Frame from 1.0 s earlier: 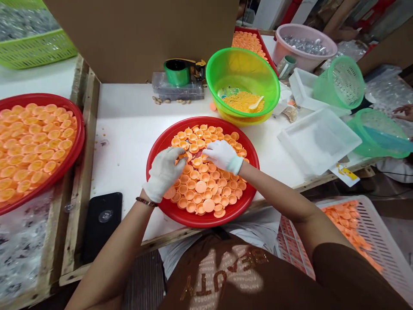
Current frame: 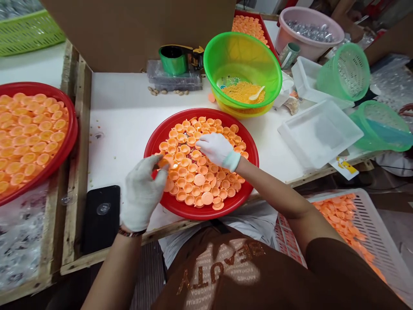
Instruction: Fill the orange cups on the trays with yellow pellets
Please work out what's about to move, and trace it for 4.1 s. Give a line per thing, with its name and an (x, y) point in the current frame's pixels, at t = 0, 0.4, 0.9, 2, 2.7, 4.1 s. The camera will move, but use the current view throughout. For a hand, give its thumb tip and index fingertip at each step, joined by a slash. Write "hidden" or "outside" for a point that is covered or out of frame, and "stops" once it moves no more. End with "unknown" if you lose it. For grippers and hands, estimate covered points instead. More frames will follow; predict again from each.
small orange cup: (164, 163) (219, 167) hidden hidden hidden hidden
left hand: (166, 164)/(163, 157) (216, 170)/(219, 164) (202, 157)/(199, 150) (227, 162)/(223, 148) (221, 148)/(216, 132) (195, 184)/(194, 181)
right hand: (200, 149)/(197, 150) (223, 166)/(218, 170) (215, 146)/(213, 147) (235, 132)/(234, 132) (236, 151)/(233, 142) (216, 175)/(220, 176)

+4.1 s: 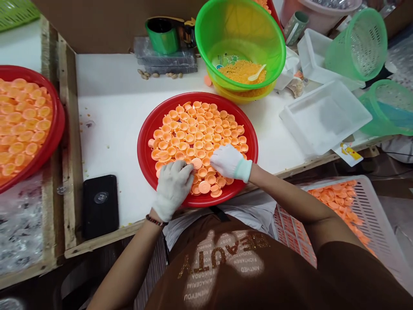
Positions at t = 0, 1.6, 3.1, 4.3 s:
small orange cup: (205, 187) (205, 187) (206, 191) (213, 207)
small orange cup: (197, 164) (171, 164) hidden hidden
left hand: (190, 172)/(190, 170) (148, 152)/(157, 148) (163, 180)/(156, 182) (208, 203)/(203, 206)
right hand: (213, 163)/(217, 165) (177, 157)/(173, 159) (208, 195)/(210, 195) (214, 215)/(215, 212)

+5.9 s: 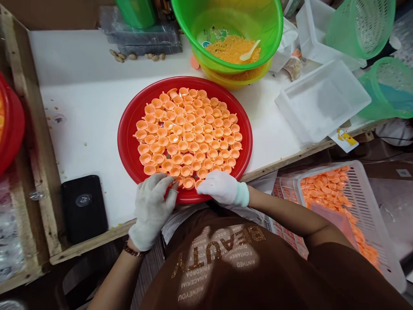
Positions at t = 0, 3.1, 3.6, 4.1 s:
green plastic basin with yellow pellets: (227, 26) hidden hidden (20, 103)
small orange cup: (195, 62) hidden hidden (220, 155)
right hand: (200, 191)/(198, 193) (146, 37)/(160, 55) (158, 47)/(160, 59) (217, 160)/(211, 163)

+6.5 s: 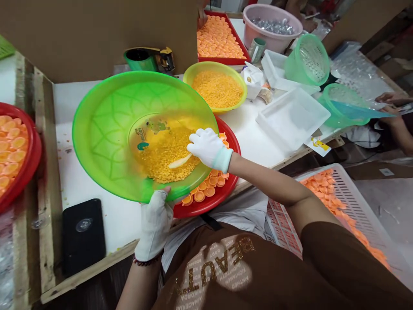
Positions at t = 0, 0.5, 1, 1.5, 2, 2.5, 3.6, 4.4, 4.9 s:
green plastic basin with yellow pellets: (146, 138) (147, 126) (176, 133) (186, 130) (181, 128) (167, 125) (185, 127) (164, 122) (181, 125)
small white plastic spoon: (181, 161) (212, 144) (212, 146) (212, 146) (222, 143) (234, 152) (220, 149) (237, 143) (222, 146)
left hand: (170, 196)/(169, 189) (162, 176)/(156, 171) (180, 174)/(172, 165) (190, 170)/(181, 162) (188, 169)/(176, 159) (183, 169)/(169, 158) (193, 169)/(178, 158) (184, 167)/(168, 155) (191, 169)/(178, 158)
right hand: (192, 149)/(193, 152) (215, 143)/(217, 148) (215, 140)/(218, 142) (215, 142)/(216, 144) (229, 137)/(231, 140) (239, 148)/(238, 149) (226, 143)/(228, 145) (239, 141)/(239, 142) (227, 142)/(225, 144)

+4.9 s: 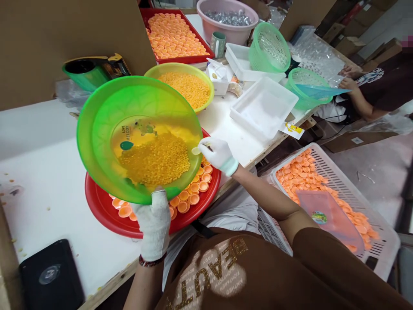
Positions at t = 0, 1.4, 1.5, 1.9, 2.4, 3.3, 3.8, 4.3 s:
green plastic basin with yellow pellets: (140, 139) (134, 144) (131, 145) (97, 149) (114, 147) (75, 149) (82, 149) (89, 149)
small white plastic spoon: (199, 150) (184, 162) (184, 163) (201, 155) (189, 158) (191, 160) (178, 163) (193, 163)
left hand: (161, 184)/(146, 175) (158, 189)/(143, 180) (157, 190)/(140, 180) (139, 194)/(114, 185) (147, 193)/(129, 184) (130, 198)/(99, 191) unknown
right hand: (199, 146)/(198, 149) (185, 157)/(185, 160) (185, 158)/(186, 161) (201, 152)/(200, 154) (191, 156)/(189, 159) (194, 157)/(193, 159) (179, 159)/(179, 162) (191, 157)/(194, 160)

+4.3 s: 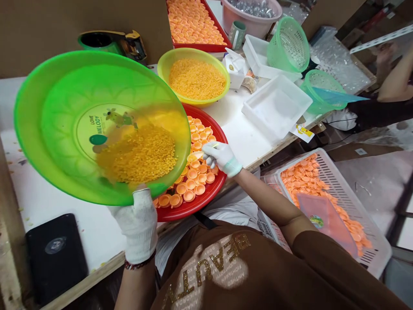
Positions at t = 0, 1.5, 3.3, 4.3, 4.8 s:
green plastic basin with yellow pellets: (103, 127) (115, 127) hidden (110, 139) (114, 140)
small white plastic spoon: (201, 154) (211, 158) (197, 161) (197, 158) (182, 166)
right hand: (200, 148)/(202, 151) (214, 157)/(213, 158) (200, 156)/(198, 159) (202, 157)/(199, 159) (186, 158)/(190, 162)

